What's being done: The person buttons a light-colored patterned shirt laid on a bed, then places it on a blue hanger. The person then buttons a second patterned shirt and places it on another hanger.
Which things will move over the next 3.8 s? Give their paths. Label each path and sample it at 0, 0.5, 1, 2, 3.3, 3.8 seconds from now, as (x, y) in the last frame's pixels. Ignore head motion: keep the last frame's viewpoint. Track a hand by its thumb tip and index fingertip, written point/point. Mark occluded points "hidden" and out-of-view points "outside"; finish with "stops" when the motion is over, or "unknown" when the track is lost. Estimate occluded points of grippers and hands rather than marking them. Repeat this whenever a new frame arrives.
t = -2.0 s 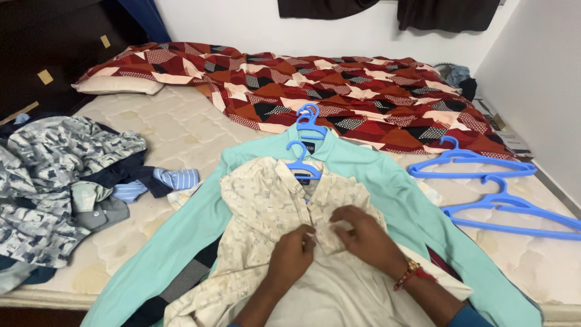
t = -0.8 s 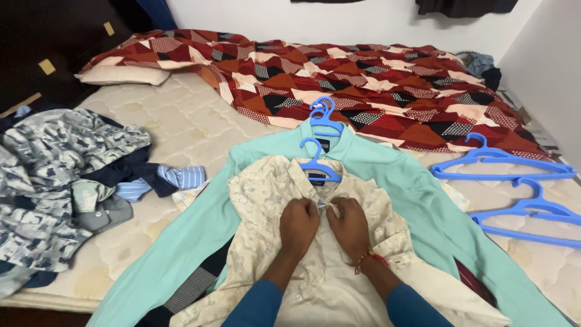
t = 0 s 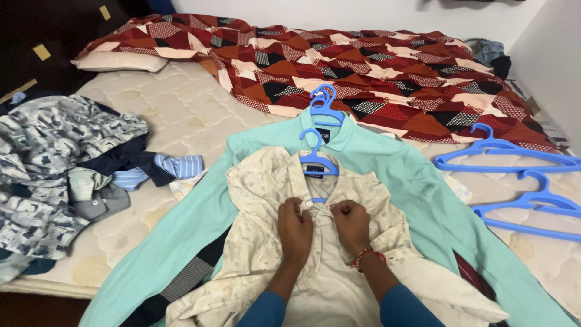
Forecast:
left hand: (305, 213)/(301, 202) (306, 219)/(305, 210) (316, 206)/(309, 208) (325, 206)/(325, 206) (322, 209)/(323, 207) (320, 206)/(323, 210)
right hand: (333, 206)/(336, 209) (318, 209)/(336, 214) (337, 209)/(342, 212) (331, 211)/(332, 212) (325, 207)/(323, 209) (326, 210)/(325, 211)

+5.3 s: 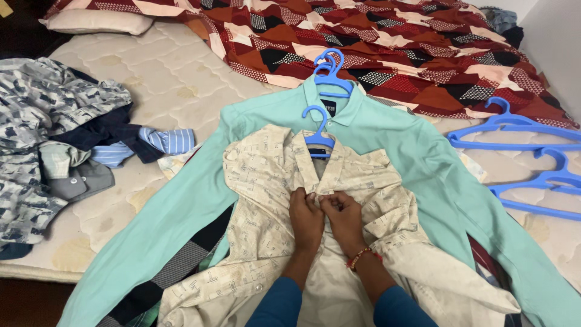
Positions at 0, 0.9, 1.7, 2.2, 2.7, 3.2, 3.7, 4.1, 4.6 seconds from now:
cream patterned shirt: (321, 236) (327, 248) (326, 265) (322, 257) stops
left hand: (311, 195)/(310, 196) (310, 223)/(312, 216) (319, 245)/(315, 239) (321, 222)/(317, 219) (322, 226)/(321, 219) stops
right hand: (322, 199)/(322, 199) (340, 219)/(340, 199) (337, 245)/(339, 242) (331, 225)/(329, 226) (330, 227)/(332, 224) (330, 229)/(333, 220) (334, 227)/(330, 226) stops

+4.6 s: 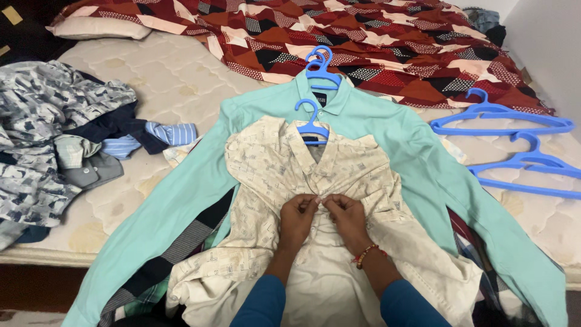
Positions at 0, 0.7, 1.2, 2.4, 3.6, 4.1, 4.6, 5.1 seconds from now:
cream patterned shirt: (318, 226) (319, 224) (310, 210) (351, 183) (317, 148) (301, 142) (299, 152) (303, 172)
blue plastic hanger: (310, 128) (310, 128) (310, 128) outside outside (307, 30) (311, 47) (311, 47)
left hand: (318, 200)/(317, 198) (314, 196)/(316, 187) (250, 147)/(242, 111) (249, 62)/(227, 20) (216, 48)/(193, 55) (232, 70)/(222, 41) (278, 151)/(275, 138) (289, 207)/(283, 212)
right hand: (325, 202)/(323, 203) (329, 203)/(329, 197) (359, 139)/(355, 132) (480, 40)/(485, 39) (404, 38)/(411, 48) (353, 62)/(359, 54) (351, 152)/(357, 141) (391, 248)/(414, 238)

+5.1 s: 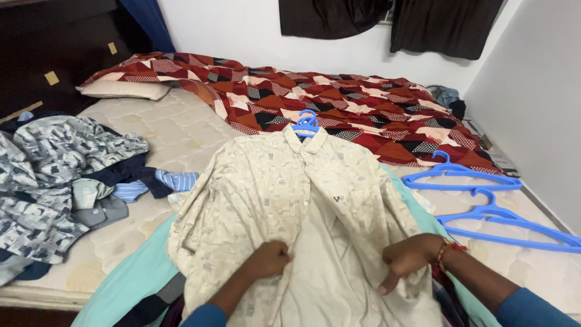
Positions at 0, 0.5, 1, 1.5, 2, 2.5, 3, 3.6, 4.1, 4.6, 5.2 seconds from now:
left hand: (290, 256)/(284, 261) (280, 263)/(277, 277) (295, 220)/(293, 219) (307, 205)/(307, 198) (313, 206)/(312, 206) (313, 209)/(312, 206) stops
right hand: (382, 294)/(403, 286) outside (331, 217)/(332, 217) (315, 211)/(315, 196) (321, 202)/(324, 202) (319, 208)/(322, 206) (316, 208)/(317, 206) (315, 211)/(316, 211) stops

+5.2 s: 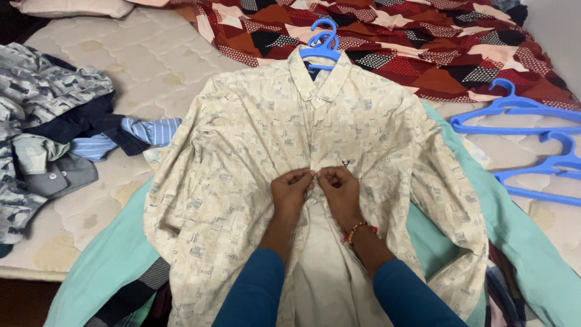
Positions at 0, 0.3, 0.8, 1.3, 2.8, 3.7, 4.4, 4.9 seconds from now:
cream patterned shirt: (313, 183) (313, 183) (315, 185) (319, 201) (316, 203) (315, 205) (316, 205) (320, 205)
left hand: (312, 174)/(311, 170) (311, 174)/(310, 172) (320, 177)/(313, 172) (315, 228)/(316, 213) (316, 217)/(315, 211) stops
right hand: (318, 176)/(319, 175) (317, 177)/(319, 175) (324, 170)/(320, 170) (334, 226)/(342, 209) (323, 219)/(324, 213) (321, 219)/(320, 217) (324, 219)/(321, 218) (339, 222)/(334, 217)

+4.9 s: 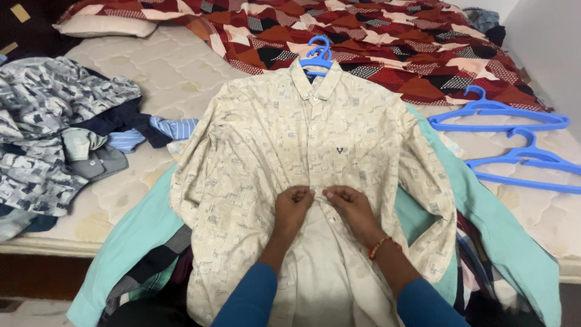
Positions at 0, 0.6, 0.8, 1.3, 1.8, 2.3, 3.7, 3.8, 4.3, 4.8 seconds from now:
cream patterned shirt: (313, 183) (316, 172) (315, 177) (313, 185) (314, 184) stops
left hand: (312, 192)/(312, 190) (319, 152)/(317, 149) (320, 170)/(314, 158) (307, 214)/(301, 211) (318, 210)/(314, 209) (317, 200)/(316, 200) (314, 181)/(318, 184) (313, 182)/(317, 184) (313, 190)/(315, 188) (312, 190)/(315, 190)
right hand: (329, 195)/(325, 192) (345, 192)/(345, 188) (340, 201)/(343, 192) (332, 216)/(348, 215) (328, 204)/(337, 201) (327, 203)/(330, 198) (321, 186)/(320, 183) (324, 184)/(320, 182) (319, 191)/(319, 189) (315, 193)/(317, 192)

